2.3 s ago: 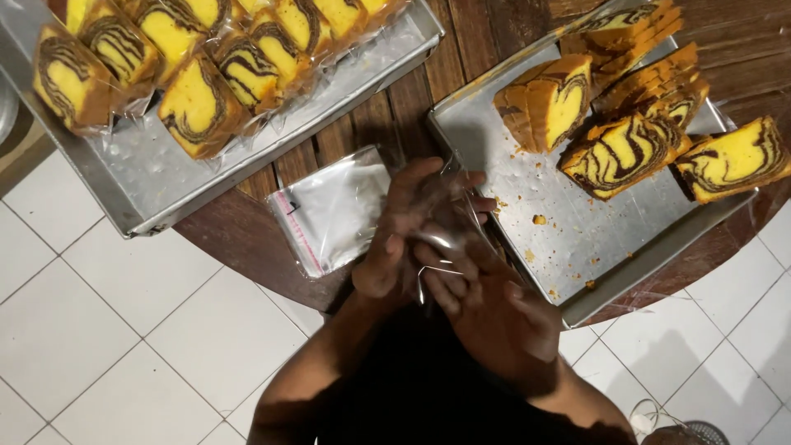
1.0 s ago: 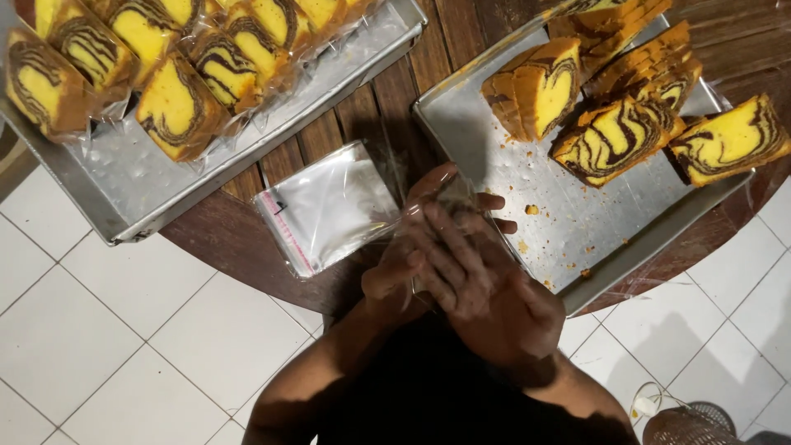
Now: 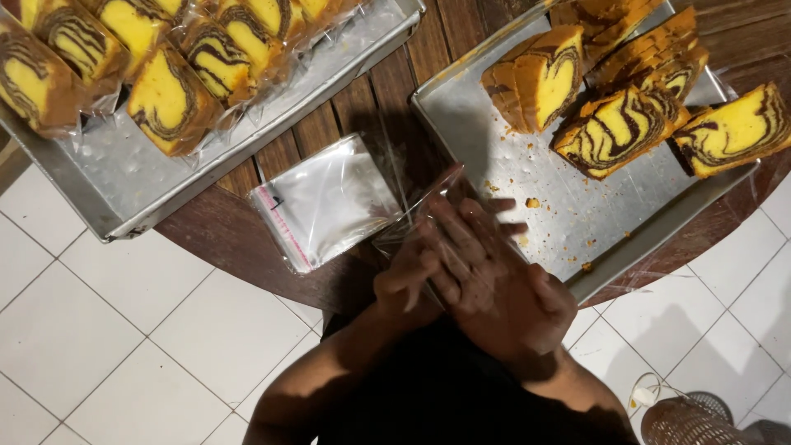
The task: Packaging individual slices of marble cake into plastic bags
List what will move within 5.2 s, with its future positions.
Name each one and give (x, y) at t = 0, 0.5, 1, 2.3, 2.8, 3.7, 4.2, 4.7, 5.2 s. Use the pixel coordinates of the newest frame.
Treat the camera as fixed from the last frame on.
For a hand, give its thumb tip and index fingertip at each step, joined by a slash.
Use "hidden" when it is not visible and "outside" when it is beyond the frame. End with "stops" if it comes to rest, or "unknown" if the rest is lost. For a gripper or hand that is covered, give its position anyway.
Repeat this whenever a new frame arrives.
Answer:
clear plastic bag: (442, 235) (457, 240) (437, 223) (407, 229) (412, 233) (428, 193) (445, 186) (463, 180) (459, 188)
marble cake slice: (557, 82) (557, 82) (557, 82) (557, 82) (562, 73) (621, 159) (608, 208) (582, 221) (566, 230)
left hand: (434, 258)/(463, 179) (434, 242)/(448, 178) (394, 215)/(421, 152) (346, 177)/(389, 143) (357, 191)/(397, 148) (352, 131)/(389, 98) (373, 125)/(408, 90) (394, 131)/(420, 94) (385, 133)/(437, 106)
right hand: (533, 273)/(463, 204) (529, 276)/(459, 200) (520, 310)/(446, 219) (577, 82)/(621, 24) (516, 100)/outside (676, 164)/(626, 108) (616, 216)/(618, 148) (566, 265)/(606, 177) (545, 261)/(533, 204)

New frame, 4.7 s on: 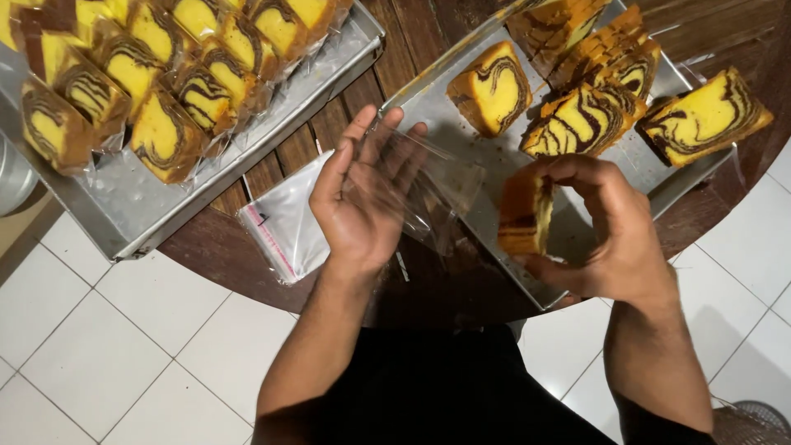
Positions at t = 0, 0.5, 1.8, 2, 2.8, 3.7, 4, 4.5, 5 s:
marble cake slice: (526, 215) (500, 223) (486, 231) (482, 228) (480, 214) (470, 205) (468, 200) (461, 192) (452, 180)
left hand: (347, 146)/(372, 112) (338, 148)/(383, 120) (329, 167)/(374, 131) (336, 169)/(378, 132) (338, 169)/(371, 131) (416, 191)/(409, 140) (446, 199)/(419, 141) (412, 180)/(400, 136) (438, 184)/(449, 146)
right hand: (526, 259)/(548, 172) (495, 255)/(471, 201) (473, 259)/(465, 202) (475, 256)/(477, 199) (468, 240)/(479, 183) (442, 237)/(495, 166) (445, 219)/(488, 173) (438, 212)/(484, 167) (421, 204)/(473, 155)

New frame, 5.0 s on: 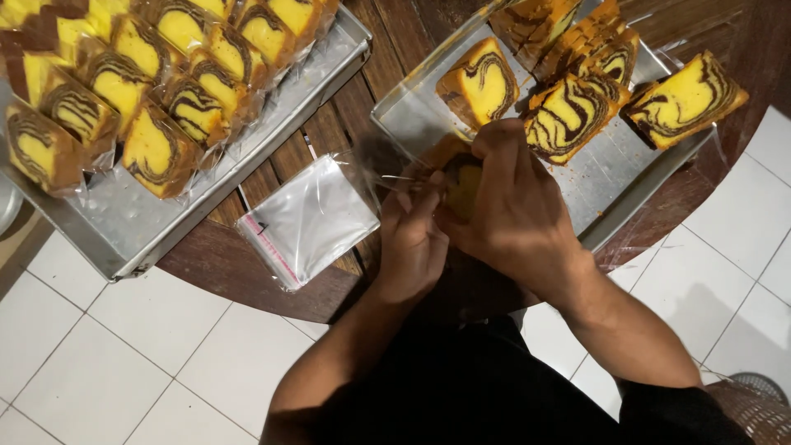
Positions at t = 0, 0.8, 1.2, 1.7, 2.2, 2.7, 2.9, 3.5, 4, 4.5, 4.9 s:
clear plastic bag: (420, 176) (439, 176) (449, 178) (448, 172) (451, 169) (456, 163) (456, 160) (470, 161) (480, 164) (501, 177) (516, 177)
marble cake slice: (457, 176) (471, 183) (482, 181) (476, 174) (474, 170) (471, 162) (466, 159) (472, 160) (477, 165) (499, 185) (511, 187)
left hand: (440, 180)/(448, 143) (436, 172)/(442, 147) (457, 187)/(459, 166) (472, 188)/(463, 162) (462, 182)/(464, 172) (476, 187)/(477, 156) (475, 183)/(490, 166) (473, 180)/(496, 168) (474, 186)/(499, 172) (466, 182)/(455, 152) (496, 165)/(491, 146)
right hand: (427, 202)/(473, 150) (455, 232)/(516, 145) (476, 221)/(536, 150) (473, 208)/(533, 149) (465, 218)/(541, 151) (478, 200)/(537, 148) (482, 206)/(527, 141) (480, 222)/(539, 143) (560, 183)/(532, 168) (588, 142)/(563, 144) (604, 163)/(589, 165)

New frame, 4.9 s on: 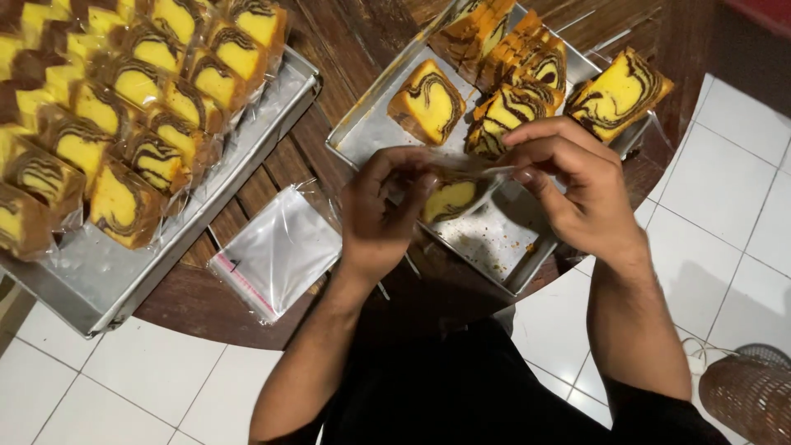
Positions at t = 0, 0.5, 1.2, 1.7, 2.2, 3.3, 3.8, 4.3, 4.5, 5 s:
clear plastic bag: (455, 188) (482, 191) (480, 261) (451, 240) (452, 204) (479, 210) (471, 185) (464, 185) (463, 187) (446, 206)
marble cake slice: (451, 198) (480, 192) (480, 273) (451, 245) (452, 209) (479, 220) (471, 191) (464, 190) (463, 191) (446, 211)
thin adhesive liner strip: hidden hidden hidden hidden hidden (477, 186) (471, 168) (470, 164) (468, 166) (460, 168)
left hand: (434, 179)/(427, 162) (465, 162)/(467, 155) (492, 219)/(499, 192) (465, 181)/(477, 157) (388, 219)/(383, 202) (440, 201)/(437, 205) (435, 184)/(434, 189) stops
right hand: (531, 165)/(518, 168) (543, 212)/(540, 214) (487, 209)/(464, 181) (499, 189)/(491, 183) (490, 148)/(489, 155) (529, 166)/(524, 167) (514, 141)/(505, 142) (569, 124)/(558, 146) (603, 127)/(623, 118) (446, 185)/(440, 183)

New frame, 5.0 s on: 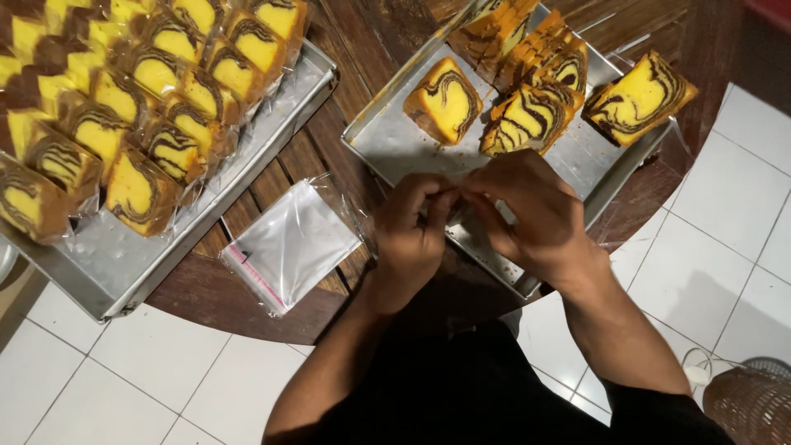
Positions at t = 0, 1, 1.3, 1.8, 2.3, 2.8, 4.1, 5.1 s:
clear plastic bag: (467, 208) (461, 189) (474, 189) (477, 180) (469, 180) (465, 177) (463, 170) (462, 170)
marble cake slice: (467, 213) (461, 198) (475, 191) (478, 183) (470, 183) (467, 182) (465, 175) (463, 172)
thin adhesive liner strip: (482, 170) (463, 174) (562, 124) (610, 155) hidden hidden hidden hidden
left hand: (453, 185)/(449, 187) (441, 186)/(446, 186) (433, 186)/(436, 182) (434, 183)/(436, 180) (428, 183)/(429, 178) (423, 178)/(430, 177) (422, 177)/(426, 172) (416, 173)/(427, 172)
right hand: (468, 187)/(464, 185) (468, 172)/(476, 171) (631, 105)/(650, 95) (632, 148)/(620, 141) (534, 140)/(523, 114) (495, 140)/(485, 130) (500, 141)/(496, 133) (505, 136)/(497, 135)

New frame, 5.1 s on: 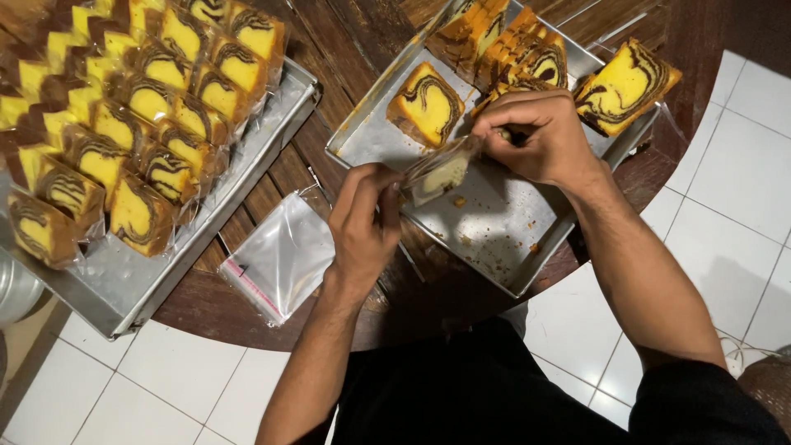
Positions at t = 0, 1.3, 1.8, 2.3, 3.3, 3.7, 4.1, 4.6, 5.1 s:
clear plastic bag: (439, 173) (437, 170) (440, 170) (442, 162) (436, 228) (437, 221) (443, 218) (438, 220) (427, 216)
marble cake slice: (440, 176) (439, 174) (441, 172) (442, 164) (436, 236) (436, 229) (441, 227) (438, 226) (426, 221)
left hand: (392, 179)/(402, 178) (407, 188)/(407, 184) (403, 183)/(405, 180) (401, 178)/(401, 169) (421, 192)/(432, 177) (419, 180)/(421, 157) (434, 189)/(427, 178) (416, 176)/(422, 178) (400, 169)/(405, 170)
right hand: (481, 136)/(472, 136) (469, 139)/(465, 137) (471, 133)/(483, 140) (484, 145)/(509, 152) (450, 212)/(442, 208) (447, 215)/(444, 202) (445, 218)/(444, 198) (448, 213)/(448, 192) (436, 224)/(430, 187)

